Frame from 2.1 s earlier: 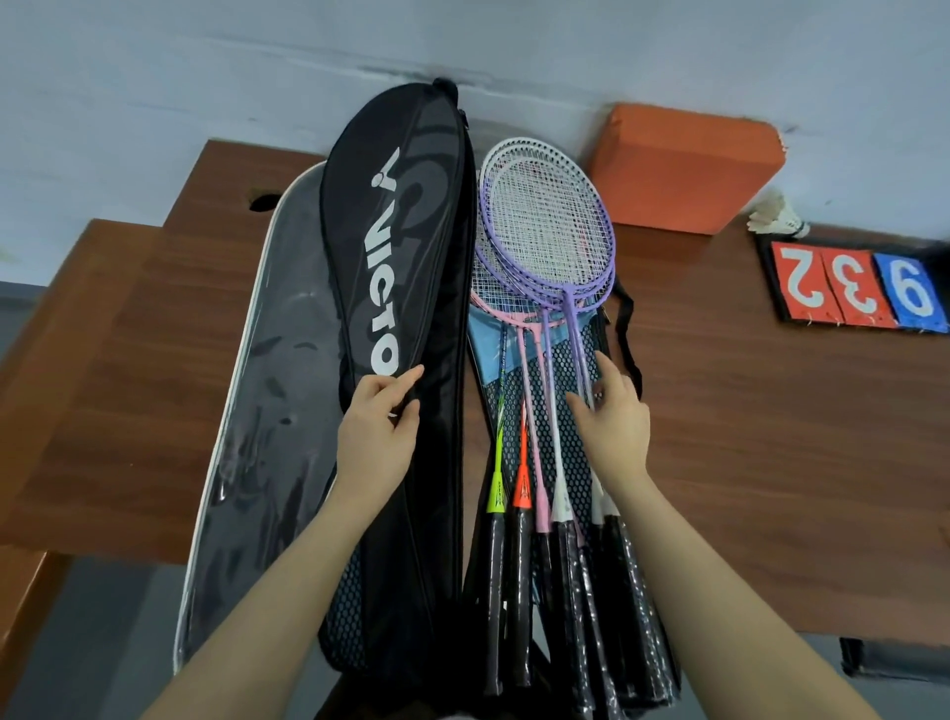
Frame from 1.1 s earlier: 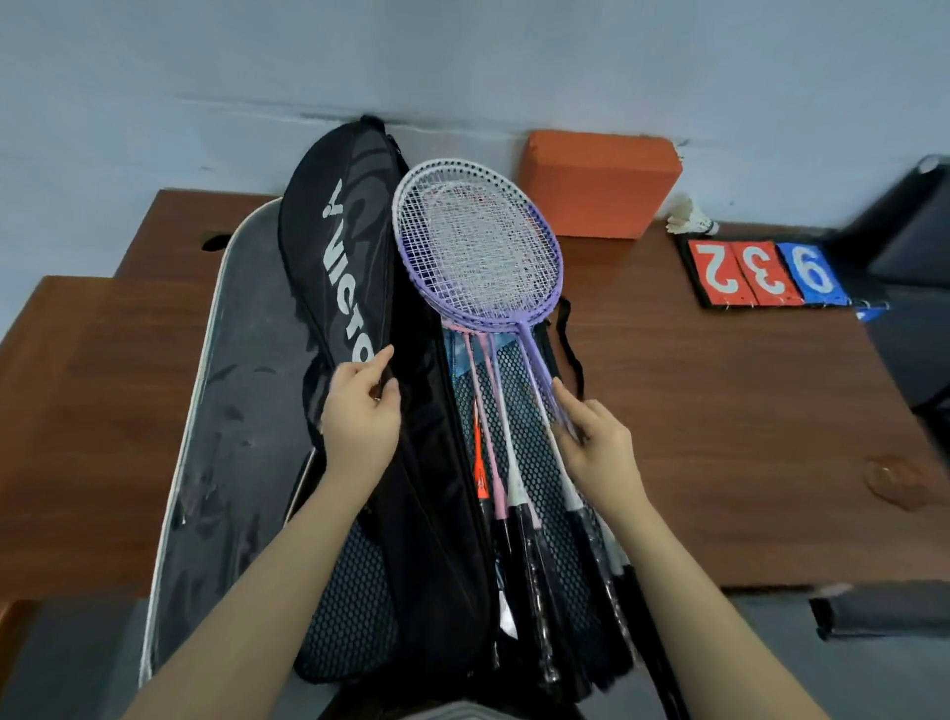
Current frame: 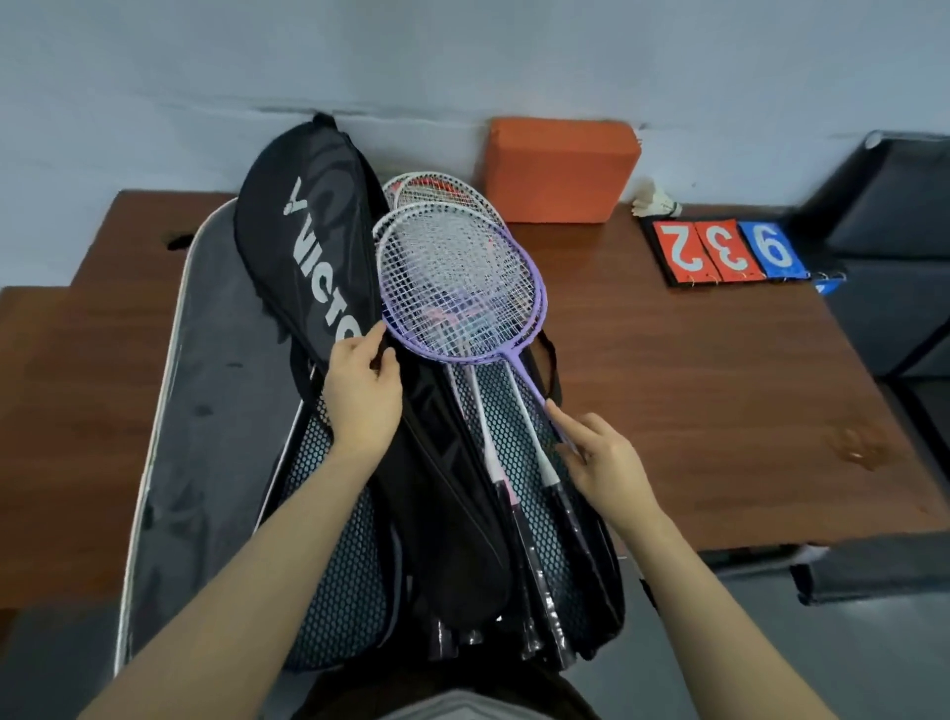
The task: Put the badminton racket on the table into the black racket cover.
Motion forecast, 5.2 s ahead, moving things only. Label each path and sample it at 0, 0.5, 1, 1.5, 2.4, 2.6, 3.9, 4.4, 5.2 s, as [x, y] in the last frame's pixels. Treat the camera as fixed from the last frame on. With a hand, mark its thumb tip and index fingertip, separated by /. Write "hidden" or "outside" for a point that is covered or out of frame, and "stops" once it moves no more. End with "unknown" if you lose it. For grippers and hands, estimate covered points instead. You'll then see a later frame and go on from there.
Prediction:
black Victor racket cover: [368, 356] [377, 371] [312, 364] [280, 369] [298, 389] [296, 398] [211, 404] [206, 411] [208, 457]
pair of purple and white badminton rackets: [552, 413] [461, 394] [369, 359] [344, 365] [352, 398] [347, 393] [267, 404] [241, 425] [267, 459]
left hand: [384, 346]/[377, 315] [399, 376]/[391, 342] [310, 391]/[317, 355] [291, 398]/[298, 367] [331, 530]/[314, 486] [321, 534]/[312, 485] [218, 533]/[218, 478] [217, 516]/[219, 491] [296, 672]/[281, 607]
right hand: [564, 447]/[547, 393] [478, 433]/[473, 397] [364, 370]/[367, 348] [350, 382]/[350, 357] [409, 514]/[414, 475] [394, 519]/[404, 466] [304, 515]/[321, 478] [276, 586]/[300, 507] [316, 561]/[330, 554]

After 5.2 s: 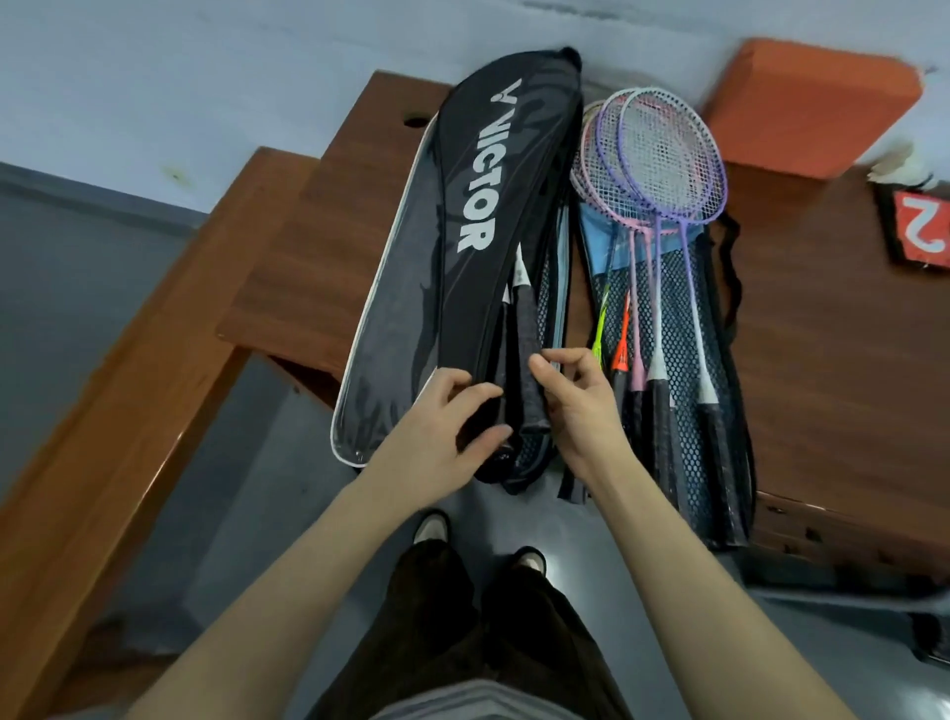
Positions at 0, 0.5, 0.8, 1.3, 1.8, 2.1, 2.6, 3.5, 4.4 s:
black Victor racket cover: [487, 245] [480, 237] [450, 237] [443, 253] [504, 244] [508, 242] [506, 243] [441, 280] [433, 254]
pair of purple and white badminton rackets: [518, 267] [510, 250] [486, 259] hidden hidden hidden hidden hidden hidden
left hand: [508, 427]/[495, 387] [493, 412]/[486, 371] [456, 403]/[463, 362] [446, 428]/[445, 372] [486, 358]/[485, 334] [490, 282]/[476, 255] [480, 232]/[458, 202] [406, 286]/[395, 254] [441, 151]/[447, 134]
right hand: [528, 363]/[541, 361] [532, 383]/[522, 354] [489, 393]/[492, 362] [467, 413]/[486, 378] [534, 380]/[548, 365] [552, 285]/[559, 275] [536, 243]/[561, 222] [479, 251]/[500, 234] [448, 223]/[447, 201]

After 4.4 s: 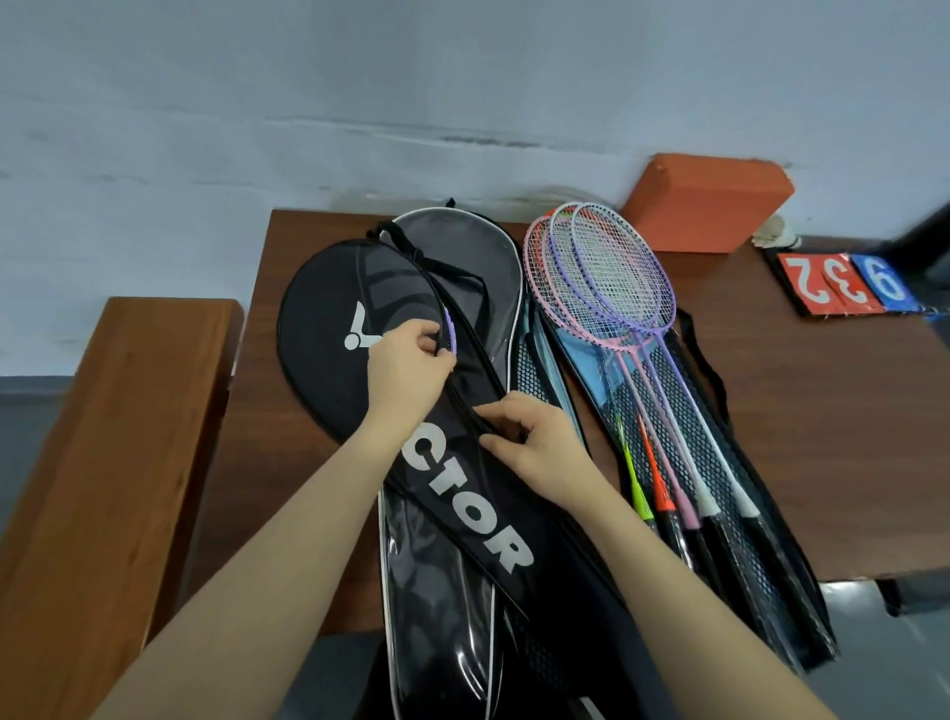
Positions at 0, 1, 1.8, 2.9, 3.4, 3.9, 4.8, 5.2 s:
black Victor racket cover: [472, 475] [466, 446] [469, 457] [477, 493] [475, 505] [473, 503] [474, 489] [496, 506]
left hand: [442, 350]/[437, 325] [428, 335]/[411, 299] [351, 227]/[363, 214] [372, 232]/[377, 218] [447, 328]/[453, 333] [448, 324]/[457, 322] [463, 388]/[472, 396] [541, 486]/[544, 466]
right hand: [481, 438]/[470, 411] [442, 262]/[435, 262] [423, 263]/[410, 263] [492, 353]/[493, 359] [479, 366]/[471, 362] [544, 461]/[539, 461] [578, 511]/[575, 511] [578, 501]/[573, 500]

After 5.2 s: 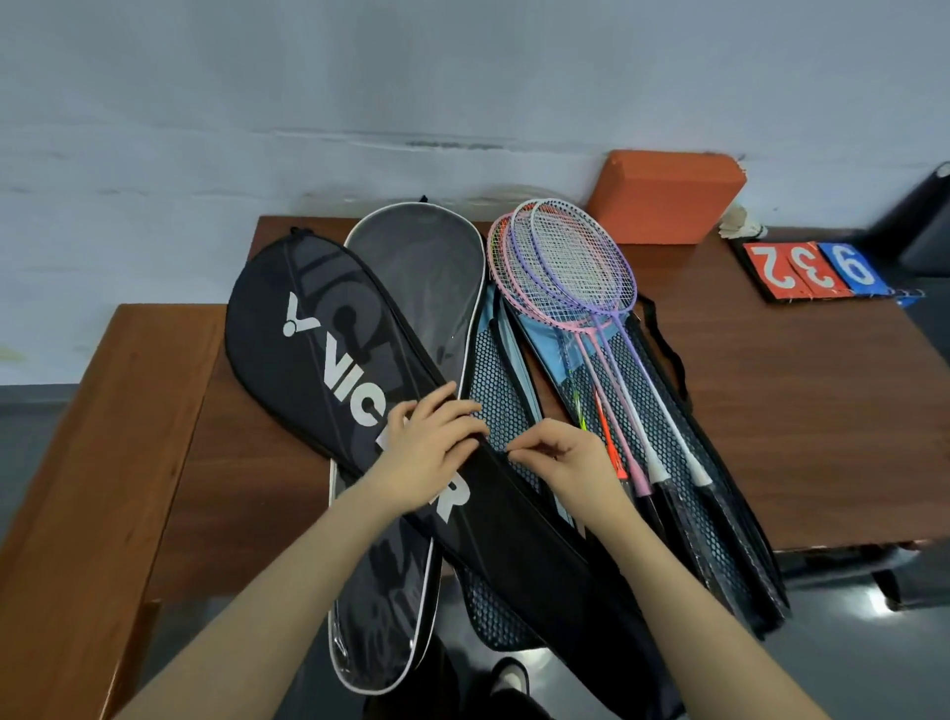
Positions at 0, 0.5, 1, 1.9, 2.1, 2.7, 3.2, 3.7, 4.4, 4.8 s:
black Victor racket cover: [438, 460] [419, 420] [429, 449] [430, 432] [428, 424] [412, 432] [402, 463] [381, 467] [265, 396] [253, 417]
left hand: [476, 439]/[489, 428] [458, 386]/[466, 387] [539, 486]/[538, 483] [595, 479]/[595, 483] [593, 466]/[597, 470] [447, 496]/[399, 468] [437, 506]/[366, 472] [372, 502]/[339, 467] [220, 417]/[207, 375] [222, 462]/[206, 428]
right hand: [514, 455]/[508, 453] [574, 469]/[573, 467] [569, 494]/[564, 494] [684, 550]/[680, 547] [680, 570]/[677, 567] [520, 473]/[520, 429] [482, 503]/[466, 449] [443, 503]/[437, 463] [279, 438]/[302, 397] [270, 468]/[287, 426]

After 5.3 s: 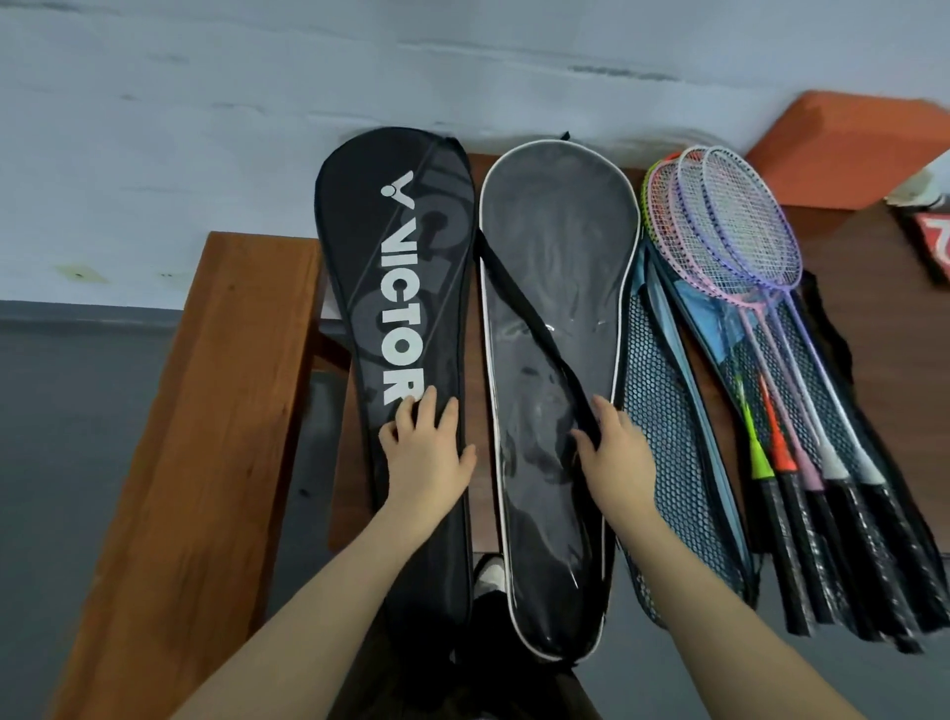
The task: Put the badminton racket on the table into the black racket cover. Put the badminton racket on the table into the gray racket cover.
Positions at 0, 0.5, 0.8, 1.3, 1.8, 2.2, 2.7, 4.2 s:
gray racket cover with white piping: [546, 383] [546, 383] [546, 383] [546, 383] [555, 387] [604, 406] [651, 396] [655, 375]
left hand: [472, 439]/[451, 391] [429, 448]/[417, 407] [420, 454]/[391, 410] [456, 430]/[446, 405] [561, 444]/[533, 410] [605, 423]/[587, 387] [710, 333]/[664, 309] [657, 337]/[638, 285]
right hand: [578, 431]/[593, 401] [461, 437]/[462, 406] [455, 441]/[451, 416] [543, 434]/[550, 406] [605, 420]/[618, 402] [663, 413]/[663, 385] [715, 415]/[707, 388] [697, 355]/[689, 335]

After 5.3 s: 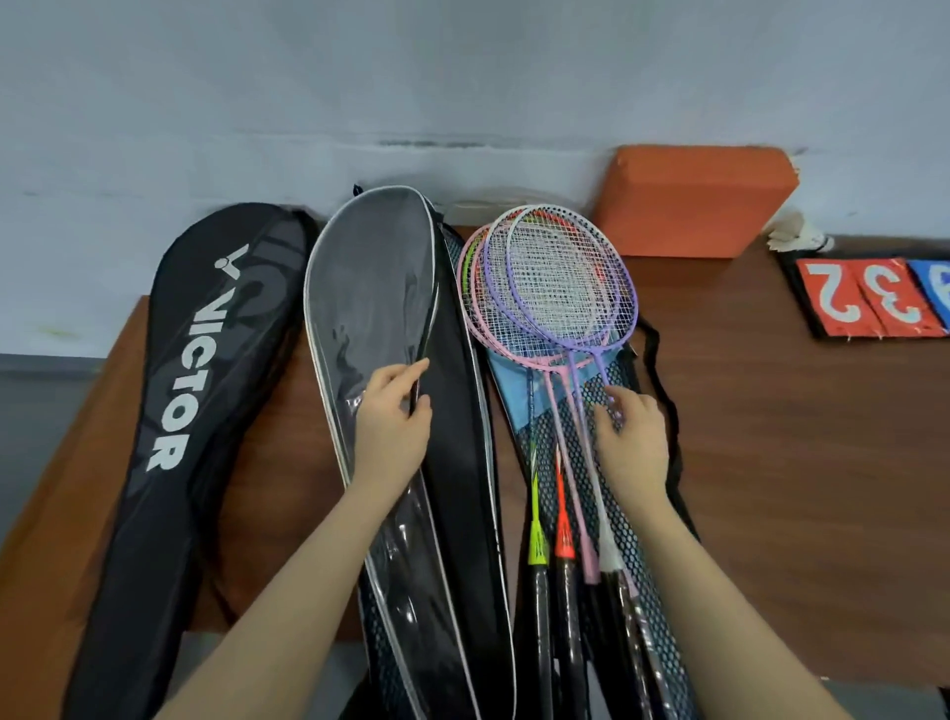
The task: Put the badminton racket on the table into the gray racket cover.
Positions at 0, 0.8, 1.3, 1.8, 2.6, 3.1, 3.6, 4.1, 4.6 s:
gray racket cover with white piping: [416, 445] [413, 430] [403, 424] [402, 429] [427, 445] [432, 448] [427, 440] [433, 458] [395, 443]
pair of purple and white badminton rackets: [597, 416] [582, 407] [586, 404] [599, 402] [662, 522] [581, 535] [573, 530] [519, 481] [456, 424]
left hand: [422, 395]/[426, 356] [426, 384]/[427, 350] [418, 381]/[422, 346] [410, 383]/[413, 350] [431, 368]/[428, 334] [460, 382]/[461, 347] [449, 369]/[452, 336] [447, 397]/[453, 358] [385, 395]/[392, 350]
right hand: [599, 405]/[604, 388] [580, 405]/[582, 386] [566, 382]/[582, 354] [582, 377]/[592, 331] [627, 481]/[612, 441] [564, 499]/[572, 445] [548, 506]/[547, 452] [495, 458]/[495, 416] [434, 400]/[437, 362]

